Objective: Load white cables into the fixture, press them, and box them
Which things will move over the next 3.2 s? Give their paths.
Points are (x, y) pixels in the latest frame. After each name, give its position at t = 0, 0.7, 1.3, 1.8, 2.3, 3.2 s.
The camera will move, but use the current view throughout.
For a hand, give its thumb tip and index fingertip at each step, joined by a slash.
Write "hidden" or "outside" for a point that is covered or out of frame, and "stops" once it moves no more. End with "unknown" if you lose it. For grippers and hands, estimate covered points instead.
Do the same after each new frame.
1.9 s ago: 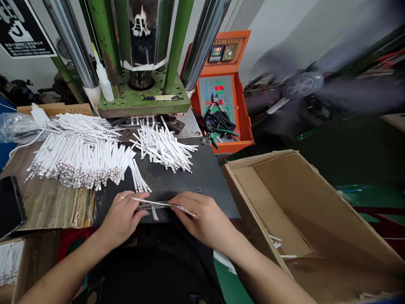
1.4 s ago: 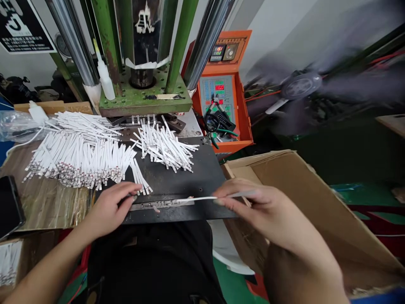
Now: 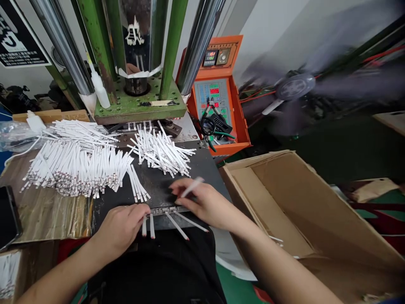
slotted metal fixture bar: (139, 127) (139, 127) (139, 127) (139, 127) (147, 144) (167, 186)
small bunch of white cables: (137, 183) (130, 180) (127, 181) (123, 174) stops
left hand: (143, 216)/(148, 218) (118, 204)/(128, 180) (122, 202)/(120, 173) (112, 147)/(125, 124) unknown
right hand: (176, 198)/(168, 192) (147, 201)/(134, 180) (146, 197)/(132, 178) (159, 109)/(153, 104) unknown

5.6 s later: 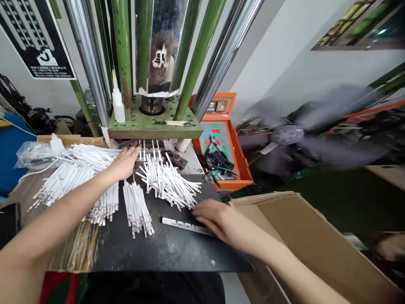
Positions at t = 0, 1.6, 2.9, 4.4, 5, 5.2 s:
slotted metal fixture bar: (151, 144) (150, 161) stops
slotted metal fixture bar: (189, 226) (185, 236) (176, 237) (160, 253) stops
short white cable: hidden hidden (76, 220) (155, 271) stops
short white cable: hidden hidden (219, 231) (180, 277) stops
left hand: (133, 166)/(140, 147) (51, 196)/(65, 185) (107, 224)/(106, 219) (142, 262)/(148, 254) (126, 226)/(131, 224) (129, 223)/(135, 221)
right hand: (211, 222)/(202, 223) (204, 247)/(201, 233) (194, 233)/(195, 236) (155, 222)/(163, 233) (138, 211)/(148, 216) (145, 204)/(158, 214)

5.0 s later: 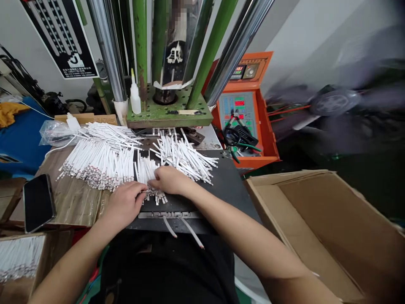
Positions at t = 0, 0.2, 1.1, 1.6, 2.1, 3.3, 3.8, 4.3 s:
slotted metal fixture bar: (165, 132) (165, 132) (165, 132) (165, 132) (165, 132) hidden (184, 172) (204, 198)
short white cable: hidden hidden (183, 176) (213, 232) (206, 230) stops
short white cable: hidden hidden (133, 166) (142, 212) (144, 216) hidden hidden (158, 221)
left hand: (142, 192)/(146, 191) (145, 189)/(150, 188) (139, 177)/(140, 176) (151, 208)/(157, 210) (153, 213)/(160, 214) unknown
right hand: (153, 181)/(161, 185) (159, 175)/(172, 183) (179, 183)/(177, 187) (202, 220)/(188, 218) (195, 196)/(181, 191) unknown

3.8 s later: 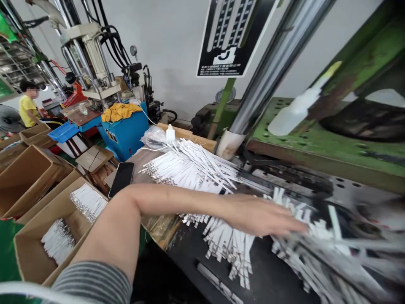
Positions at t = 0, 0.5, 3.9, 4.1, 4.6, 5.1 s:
slotted metal fixture bar: (329, 266) outside outside outside outside outside
left hand: (290, 231)/(304, 234) (286, 279)/(293, 275) (168, 248)/(167, 249) (202, 276)/(207, 285) (218, 223)/(221, 212) (228, 231)/(227, 226)

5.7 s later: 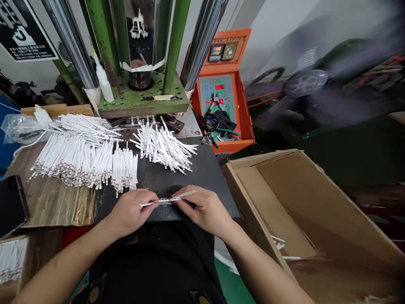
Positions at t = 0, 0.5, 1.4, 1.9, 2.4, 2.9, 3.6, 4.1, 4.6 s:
short white cable: (149, 203) (155, 216) (158, 213) (158, 213) (158, 213) (158, 213) (158, 213) hidden hidden
short white cable: (182, 195) (181, 220) (181, 220) (181, 220) (181, 220) (181, 220) (181, 220) hidden hidden
short white cable: hidden (218, 199) (199, 223) (197, 226) (192, 218) (192, 218) (192, 218) hidden hidden
short white cable: hidden hidden (133, 212) (150, 220) (146, 217) (146, 217) (146, 217) hidden hidden
left hand: (154, 202)/(157, 203) (154, 204)/(161, 204) (144, 206)/(149, 209) (145, 202)/(151, 206) (118, 195)/(126, 182) (141, 184)/(144, 171) (126, 163)/(131, 151) unknown
right hand: (178, 198)/(171, 203) (209, 196)/(198, 196) (186, 205)/(175, 204) (184, 208)/(172, 203) (183, 176)/(177, 172) (155, 185)/(141, 166) (168, 135)/(160, 131) unknown

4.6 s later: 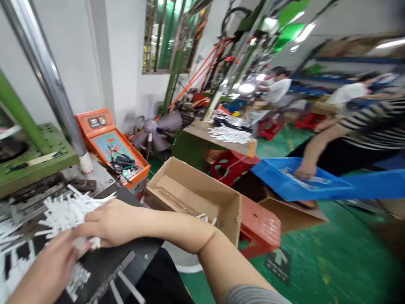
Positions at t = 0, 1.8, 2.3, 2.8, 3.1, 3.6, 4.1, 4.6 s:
slotted metal fixture bar: (109, 282) (49, 203) (52, 203) (48, 205) (40, 209) (36, 222) stops
left hand: (86, 243)/(94, 237) (21, 235)/(27, 223) unknown
right hand: (88, 247)/(83, 236) (73, 187)/(65, 188) (66, 179)/(60, 174) (64, 200)/(50, 197) (72, 210)/(51, 208) (156, 277)/(160, 272) (157, 274)/(158, 266) (131, 271)/(130, 258)

